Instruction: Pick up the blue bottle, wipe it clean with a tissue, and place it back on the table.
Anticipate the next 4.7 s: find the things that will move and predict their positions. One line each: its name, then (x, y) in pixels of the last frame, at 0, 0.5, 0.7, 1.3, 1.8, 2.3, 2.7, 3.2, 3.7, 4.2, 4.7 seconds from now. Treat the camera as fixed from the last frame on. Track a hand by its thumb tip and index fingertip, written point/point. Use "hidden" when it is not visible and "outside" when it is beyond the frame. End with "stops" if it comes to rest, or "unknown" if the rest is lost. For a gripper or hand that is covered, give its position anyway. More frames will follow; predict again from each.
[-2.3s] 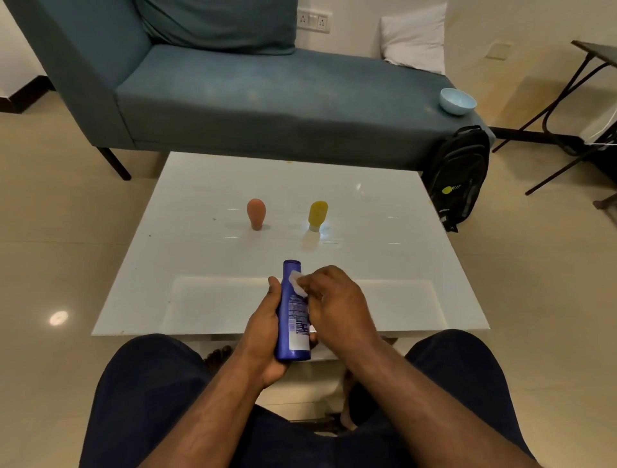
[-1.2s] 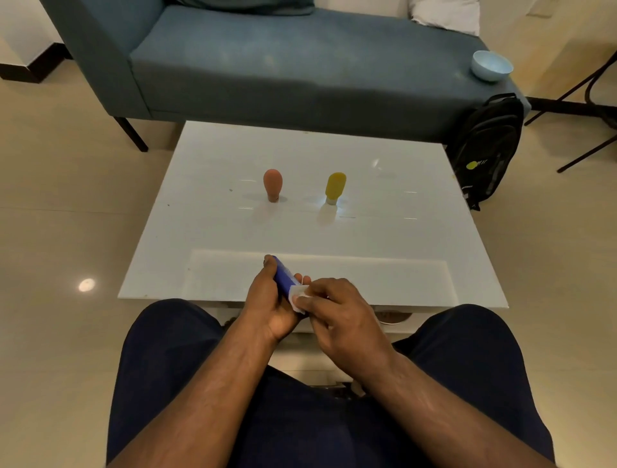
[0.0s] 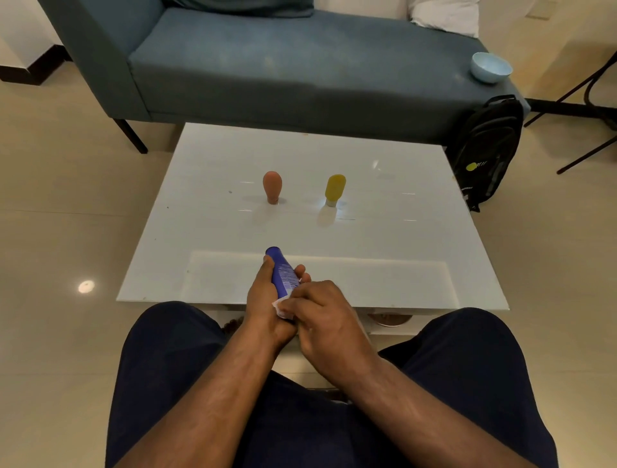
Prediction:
blue lotion bottle: (284, 280) (292, 280) (295, 281) (304, 279) (301, 267) (310, 271) (307, 267) (304, 267) (293, 270) (293, 269) (298, 265)
white tissue: (281, 307) (290, 305) (309, 281) (309, 249) (308, 261) (314, 261) (297, 290) (295, 299) (292, 290) (304, 281) (303, 277)
left hand: (273, 255)/(299, 267) (281, 253)/(310, 266) (280, 256)/(305, 262) (301, 260)/(310, 261) (287, 253)/(313, 260) (297, 257)/(319, 266) (289, 257)/(323, 274) (280, 255)/(318, 265) (287, 258)/(313, 270) (292, 261)/(307, 263) (295, 257)/(311, 259)
right hand: (291, 314)/(280, 307) (295, 307)/(285, 298) (312, 278)/(307, 273) (313, 250)/(308, 248) (311, 256)/(307, 256) (317, 259)/(312, 260) (302, 306)/(295, 292) (299, 297)/(290, 290) (302, 300)/(294, 293) (309, 274)/(307, 270) (309, 280)/(303, 278)

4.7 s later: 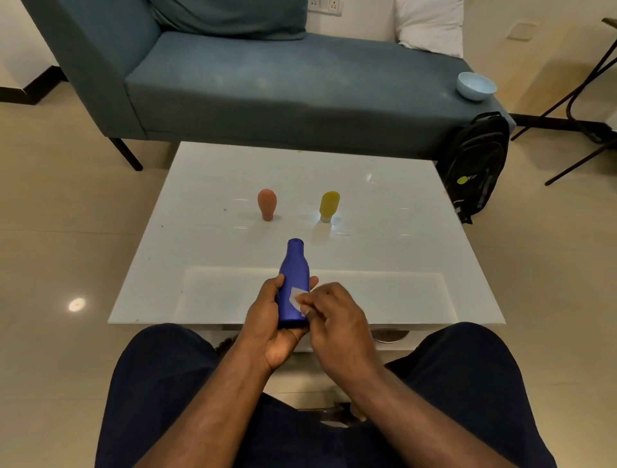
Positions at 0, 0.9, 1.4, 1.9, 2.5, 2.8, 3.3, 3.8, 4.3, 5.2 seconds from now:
blue lotion bottle: (293, 285) (312, 295) (308, 297) (305, 296) (305, 295) (303, 293) (293, 293) (302, 286) (297, 240) (304, 198)
white tissue: (298, 298) (311, 271) (309, 276) (297, 287) (307, 307) (306, 325) (374, 306) (368, 317) (350, 288) (338, 279)
left hand: (290, 277)/(306, 278) (315, 285)/(315, 277) (327, 304)/(312, 274) (288, 274)/(318, 282) (294, 284)/(317, 291) (300, 284)/(312, 292) (295, 280)/(294, 281) (304, 288)/(294, 278) (299, 247)/(288, 233) (300, 206)/(300, 195)
right hand: (304, 301)/(299, 299) (319, 279)/(310, 272) (309, 287)/(309, 271) (304, 294)/(300, 280) (315, 307)/(309, 302) (313, 327)/(304, 321) (375, 296)/(375, 289) (366, 306)/(366, 299) (351, 281)/(349, 273) (336, 274)/(334, 269)

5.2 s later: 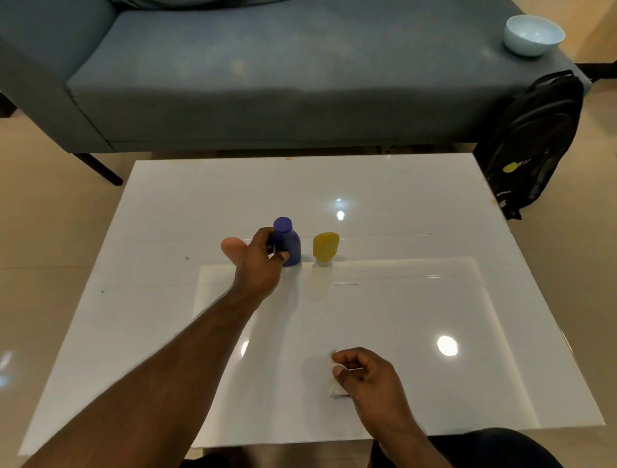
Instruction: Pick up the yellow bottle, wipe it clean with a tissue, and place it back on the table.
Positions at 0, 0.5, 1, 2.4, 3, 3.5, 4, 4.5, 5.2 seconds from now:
yellow squeeze bottle with white cap: (325, 248) (325, 248) (332, 245) (321, 414) outside outside outside outside outside
white tissue: (338, 380) (339, 381) (342, 384) outside outside outside outside outside outside
left hand: (281, 256)/(281, 239) (280, 270)/(265, 243) (336, 252)/(327, 226) (266, 390)/(311, 392) outside outside outside outside outside
right hand: (336, 368)/(332, 362) (338, 368)/(335, 363) (339, 367)/(337, 361) outside outside outside outside outside outside

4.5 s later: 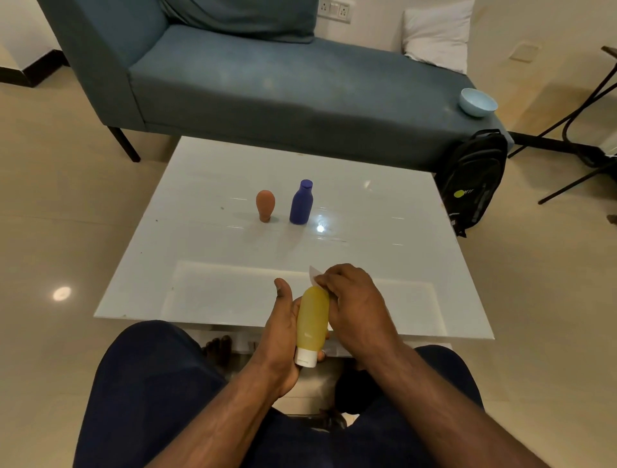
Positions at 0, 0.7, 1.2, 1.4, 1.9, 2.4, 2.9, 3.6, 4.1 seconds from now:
yellow squeeze bottle with white cap: (311, 324) (308, 326) (305, 320) (301, 318) (299, 312) (298, 318) (301, 321) (303, 328) (298, 327)
white tissue: (315, 277) (308, 294) (302, 305) (294, 309) (290, 324) (297, 318) (294, 317) (306, 300) (301, 289)
left hand: (282, 281)/(327, 297) (279, 281)/(323, 298) (270, 280)/(321, 291) (267, 280)/(317, 289) (271, 280)/(318, 291) (271, 284)/(317, 293) (273, 284)/(319, 295) (282, 288)/(324, 306) (276, 285)/(318, 300)
right hand: (331, 291)/(320, 277) (316, 309)/(308, 295) (314, 325)/(305, 308) (308, 345)/(293, 324) (305, 349)/(292, 332) (311, 335)/(297, 322) (310, 346)/(296, 325) (315, 319)/(304, 308) (309, 309)/(300, 294)

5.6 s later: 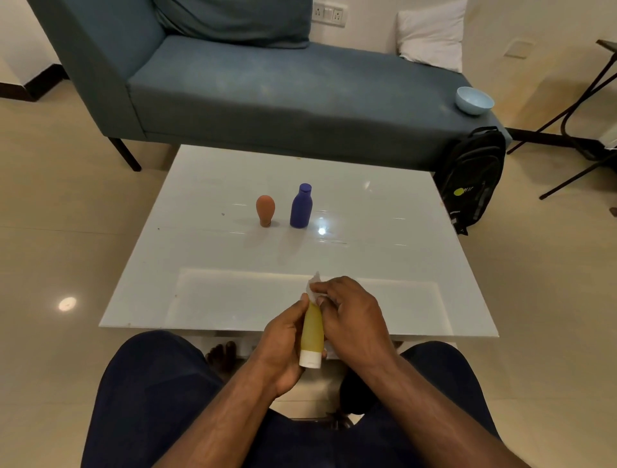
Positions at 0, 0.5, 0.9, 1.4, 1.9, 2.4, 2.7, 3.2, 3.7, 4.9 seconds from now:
yellow squeeze bottle with white cap: (312, 331) (304, 327) (308, 315) (304, 323) (298, 317) (299, 318) (307, 321) (316, 322) (313, 311) (316, 316)
white tissue: (313, 288) (314, 290) (312, 279) (304, 284) (287, 310) (289, 312) (311, 280) (319, 283) (326, 282) (313, 295)
left hand: (306, 296)/(328, 302) (309, 294)/(317, 290) (305, 298)/(313, 289) (284, 285)/(321, 293) (272, 283)/(316, 283) (279, 284)/(322, 291) (299, 293)/(320, 302) (318, 304)/(325, 294) (327, 306)/(317, 283) (329, 323)/(331, 305)
right hand: (321, 300)/(308, 288) (315, 303)/(303, 294) (326, 284)/(318, 279) (304, 311)/(297, 285) (294, 353)/(282, 325) (303, 343)/(291, 315) (325, 289)/(312, 279) (333, 287)/(321, 283) (337, 283)/(326, 278) (326, 302)/(311, 292)

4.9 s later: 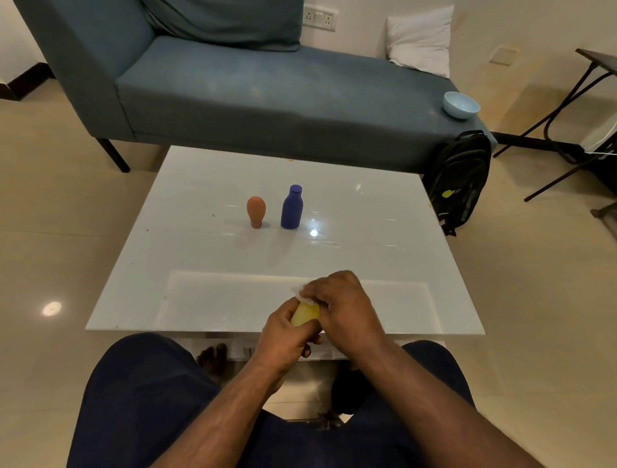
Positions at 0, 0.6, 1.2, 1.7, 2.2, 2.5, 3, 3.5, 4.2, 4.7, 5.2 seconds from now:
yellow squeeze bottle with white cap: (306, 315) (297, 303) (286, 300) (294, 313) (287, 306) (281, 299) (283, 305) (288, 313) (292, 315) (288, 309) (277, 304)
white tissue: (302, 294) (304, 288) (292, 296) (292, 279) (295, 287) (278, 322) (280, 304) (281, 293) (289, 298) (285, 313) (273, 336)
left hand: (318, 322)/(320, 304) (288, 292)/(306, 290) (277, 291)/(301, 288) (285, 289)/(309, 290) (278, 291)/(300, 290) (271, 289)/(295, 291) (269, 288)/(300, 294) (284, 291)/(308, 296) (286, 291)/(311, 298) (273, 290)/(310, 301) (266, 286)/(295, 298)
right hand: (315, 301)/(301, 291) (316, 291)/(306, 287) (303, 302)/(293, 295) (304, 289)/(296, 279) (309, 295)/(297, 288) (294, 322)/(280, 312) (291, 327)/(282, 308) (296, 299)/(292, 296) (299, 303)/(291, 294) (295, 323)/(282, 317) (288, 342)/(274, 338)

